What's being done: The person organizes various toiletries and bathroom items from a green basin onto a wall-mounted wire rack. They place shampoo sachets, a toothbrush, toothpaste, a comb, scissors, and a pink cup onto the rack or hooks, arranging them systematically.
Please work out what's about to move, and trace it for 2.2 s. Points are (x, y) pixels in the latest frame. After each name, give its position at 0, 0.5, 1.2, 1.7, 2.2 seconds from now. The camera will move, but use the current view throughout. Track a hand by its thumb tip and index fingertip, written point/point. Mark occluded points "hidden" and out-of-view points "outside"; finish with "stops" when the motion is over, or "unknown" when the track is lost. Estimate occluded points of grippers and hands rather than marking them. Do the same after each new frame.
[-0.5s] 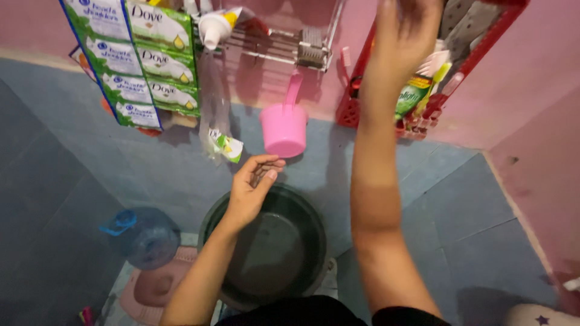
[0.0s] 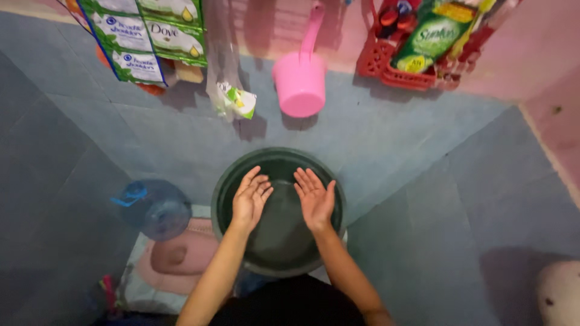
left hand: (253, 183)/(258, 170) (230, 212)/(243, 196) (237, 235)/(258, 216) stops
right hand: (336, 182)/(308, 170) (348, 226)/(320, 208) (372, 250)/(339, 227) (370, 248)/(337, 227) (367, 246)/(337, 226)

